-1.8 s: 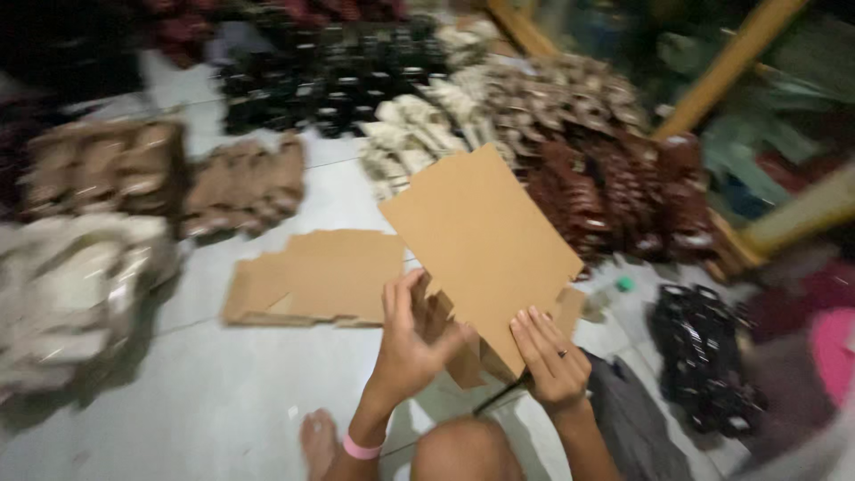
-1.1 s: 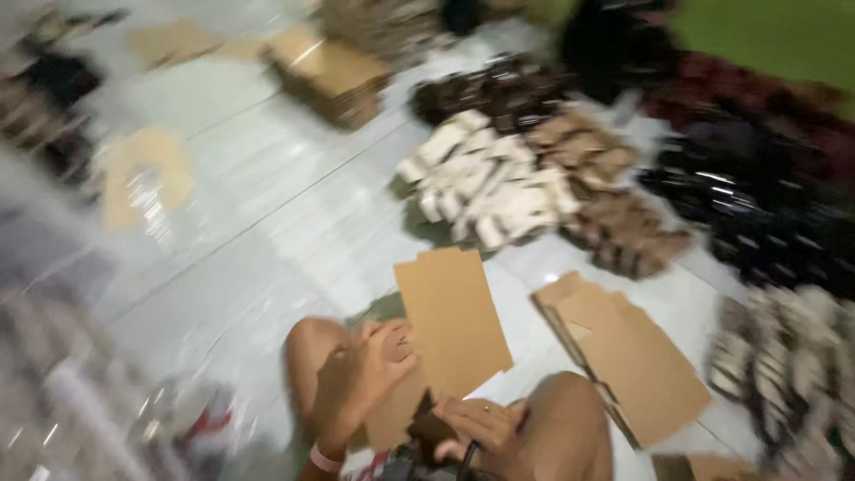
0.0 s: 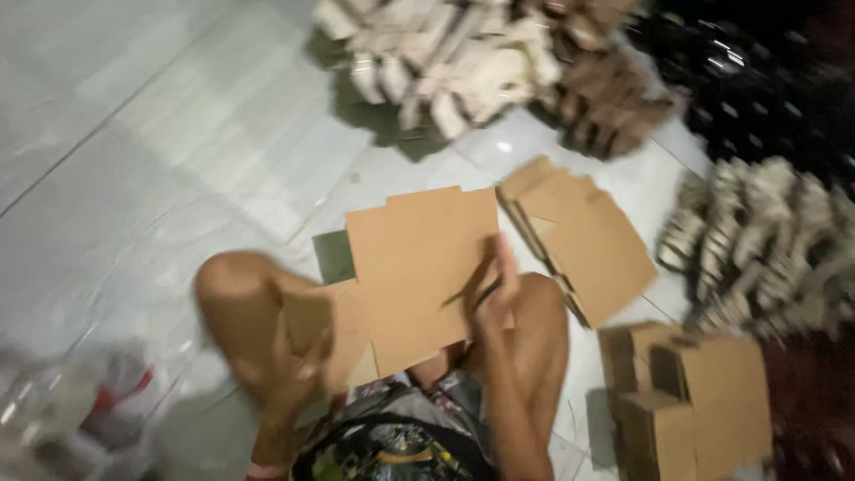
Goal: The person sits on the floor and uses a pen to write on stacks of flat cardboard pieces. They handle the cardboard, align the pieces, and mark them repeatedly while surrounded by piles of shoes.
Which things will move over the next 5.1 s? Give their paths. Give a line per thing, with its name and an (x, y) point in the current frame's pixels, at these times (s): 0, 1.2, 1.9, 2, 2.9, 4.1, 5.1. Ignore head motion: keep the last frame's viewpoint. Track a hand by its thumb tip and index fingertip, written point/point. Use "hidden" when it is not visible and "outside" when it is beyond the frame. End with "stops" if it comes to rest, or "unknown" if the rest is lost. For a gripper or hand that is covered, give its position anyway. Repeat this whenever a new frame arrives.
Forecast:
flat cardboard box blank: (412, 283) (609, 264) (611, 253) stops
flat cardboard box blank: (715, 408) (715, 408) (391, 282) (381, 288) (392, 286) (386, 281) (382, 281)
black pen: (486, 291) (658, 301) (391, 310) (379, 320) stops
left hand: (329, 334)/(300, 305) (578, 222)/(556, 202) (339, 355)/(302, 328) (334, 364)/(286, 335) (343, 354)/(286, 331) stops
right hand: (472, 267)/(479, 255) (663, 299)/(692, 305) (350, 315)/(341, 318) (333, 330)/(329, 325) (331, 322)/(347, 329) (326, 318)/(343, 326) (327, 329)/(342, 335)

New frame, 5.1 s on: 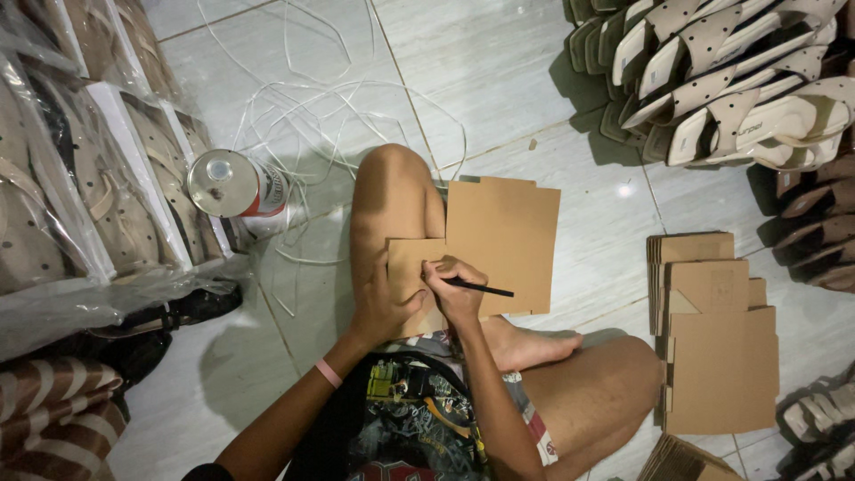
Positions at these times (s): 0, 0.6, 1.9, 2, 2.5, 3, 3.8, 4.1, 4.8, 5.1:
flat cardboard box blank: (489, 250) (488, 250) (487, 250) (488, 252) (491, 248) (646, 337) (799, 448) stops
pair of cream dotted sandals: (764, 128) (764, 128) (764, 128) (764, 128) (764, 128) (777, 151) (797, 187) outside outside outside
black pen: (478, 287) (478, 285) (482, 281) (481, 283) (494, 281) (692, 459) (639, 435) (648, 423) (693, 435) (717, 363)
left hand: (424, 293)/(389, 244) (424, 293)/(388, 246) (423, 295)/(386, 241) (424, 297)/(394, 246) (422, 292)/(394, 249) (544, 306)/(549, 263) (733, 211)/(778, 166) (785, 233)/(814, 179) (809, 352)/outside (742, 354)/(794, 325)
right hand: (427, 265)/(436, 278) (426, 262)/(435, 277) (431, 263)/(443, 276) (430, 266)/(441, 279) (448, 258)/(453, 272) (685, 410)/(672, 405) (683, 427)/(682, 429) (679, 427)/(678, 426) (743, 406)/(768, 398) (721, 330)/(735, 324)

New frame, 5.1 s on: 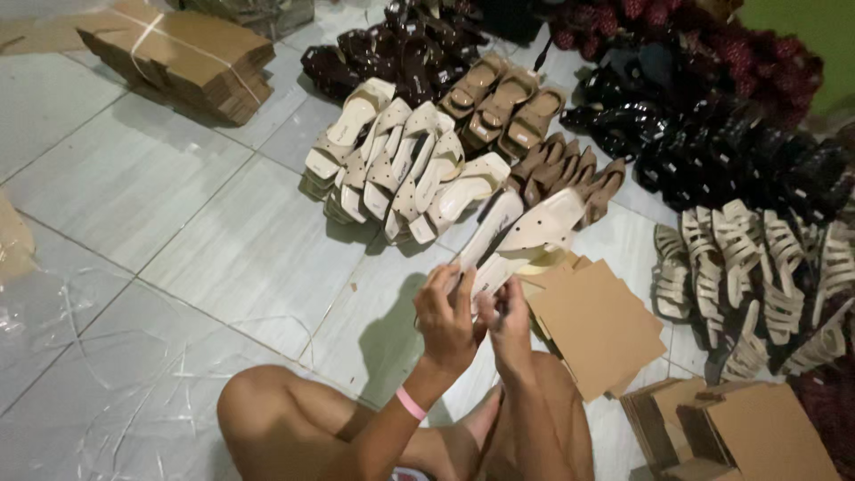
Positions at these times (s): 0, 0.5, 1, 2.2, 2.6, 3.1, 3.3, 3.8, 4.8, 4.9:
pair of cream dotted sandals: (518, 240) (470, 190) (462, 167) stops
bundle of flat cardboard blanks: (180, 59) (180, 59) (180, 59) (180, 59) outside (236, 104) (248, 180) (377, 328) (430, 318) (431, 319)
black pen: (502, 307) (469, 201) (483, 241) (294, 159) (247, 44) (192, 180) (270, 243) (487, 351) (510, 358) (512, 353)
left hand: (484, 296)/(468, 265) (416, 318)/(395, 287) (347, 364)/(338, 355) (244, 329)/(207, 317) (258, 328)/(230, 316) (255, 329)/(226, 317) (234, 317)/(213, 307) (268, 331)/(285, 318) (363, 389)/(330, 355) (372, 376)/(319, 358)
right hand: (481, 290)/(491, 278) (449, 192)/(454, 197) (470, 230)/(471, 241) (272, 138)/(296, 107) (220, 36)/(240, 22) (194, 162)/(208, 167) (256, 235)/(263, 239) (466, 335)/(470, 341) (507, 343)/(517, 320) (511, 347)/(524, 323)

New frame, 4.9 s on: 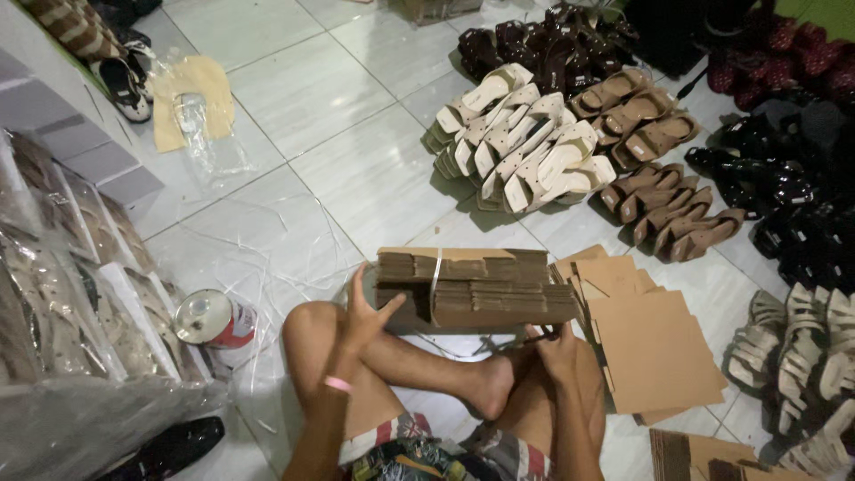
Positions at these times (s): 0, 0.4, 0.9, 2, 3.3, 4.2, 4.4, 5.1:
bundle of flat cardboard blanks: (468, 289) (464, 297) (463, 294) (434, 278) (455, 264) stops
short white plastic strap: (436, 277) (428, 278) (422, 283) (379, 241) (427, 251) (426, 283) (432, 288) (407, 269)
black pen: (530, 341) (530, 358) (449, 310) (433, 270) (521, 303) (462, 277) (462, 276) (468, 287)
left hand: (399, 300)/(364, 268) (426, 293)/(425, 290) (429, 300)/(416, 311) (372, 250)/(357, 222) (427, 310)/(441, 292) (428, 281)/(433, 272) (431, 281)/(435, 274) (409, 321)/(420, 301)
right hand: (531, 333)/(552, 318) (540, 345)/(549, 341) (435, 289)/(444, 262) (440, 239)/(442, 234) (526, 281)/(539, 272) (474, 252)/(478, 250) stops

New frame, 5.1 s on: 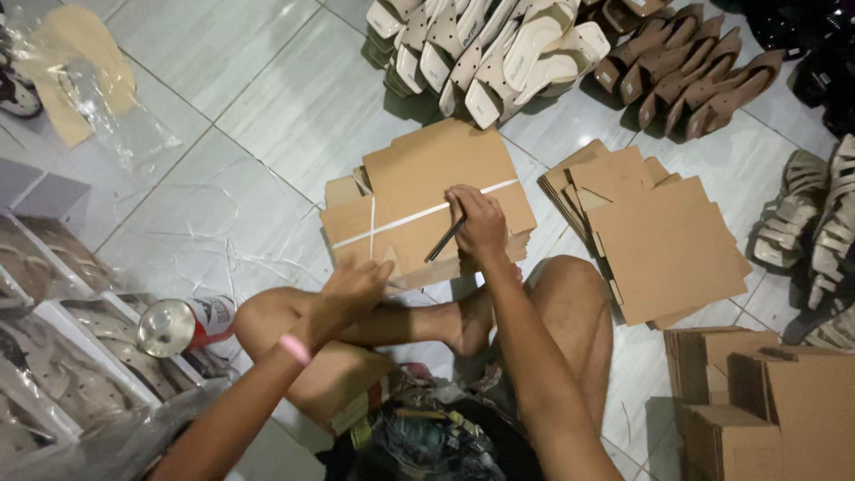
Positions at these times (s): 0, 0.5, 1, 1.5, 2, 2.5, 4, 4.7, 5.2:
bundle of flat cardboard blanks: (430, 204) (426, 205) (426, 210) (420, 204) (428, 259) (430, 291) (394, 230) (421, 214) (421, 212)
short white plastic strap: (373, 230) (372, 241) (367, 235) (354, 227) (344, 254) (353, 329) (226, 303) stops
long white plastic strap: (425, 214) (425, 214) (425, 214) (425, 214) (425, 214) (425, 214) (425, 214) (425, 214) (404, 215)
black pen: (445, 239) (440, 241) (444, 246) (447, 246) (492, 296) (383, 250) (438, 255) (462, 264) (466, 268)
left hand: (388, 286)/(395, 263) (393, 243)/(373, 222) (291, 196)/(290, 185) (325, 209)/(326, 195) (357, 321)/(359, 322) (325, 313)/(325, 292) (365, 274)/(321, 233) (358, 271)/(335, 233) (345, 252)/(341, 226)
right hand: (450, 196)/(451, 191) (444, 202)/(444, 195) (443, 206)/(443, 196) (448, 208)/(447, 198) (499, 265)/(489, 251) (352, 226)/(392, 237) (416, 244)/(416, 220) (448, 232)/(445, 211) (450, 232)/(446, 210)

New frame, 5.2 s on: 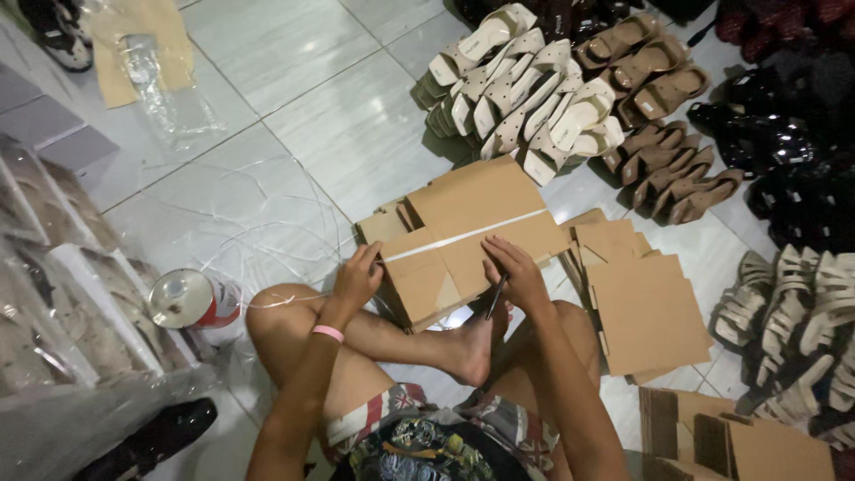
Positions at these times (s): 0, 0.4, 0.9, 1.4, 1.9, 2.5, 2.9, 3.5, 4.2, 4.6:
bundle of flat cardboard blanks: (461, 240) (459, 239) (453, 236) (449, 237) (444, 254) (469, 266) (468, 280) (499, 266) (511, 266) (466, 252)
long white plastic strap: (462, 237) (456, 224) (450, 215) (440, 214) (454, 212) (480, 256) (448, 311) (498, 313) (302, 109) (264, 238)
black pen: (496, 297) (494, 294) (496, 291) (499, 262) (546, 223) (560, 291) (577, 257) (706, 255) (167, 205) hidden
left hand: (377, 264)/(380, 240) (371, 253)/(386, 242) (364, 255)/(385, 239) (361, 240)/(373, 233) (355, 218)/(358, 235) (392, 194)/(397, 198) (361, 225)/(398, 241) (465, 246)/(439, 185) (452, 278)/(440, 222) (435, 286)/(412, 223)
right hand: (486, 263)/(487, 243) (484, 261)/(484, 242) (487, 256)/(485, 242) (511, 233)/(500, 207) (533, 212)/(529, 220) (543, 288)/(553, 262) (562, 258)/(552, 258) (670, 222)/(650, 223) (118, 150)/(115, 142) (439, 213)/(419, 186)

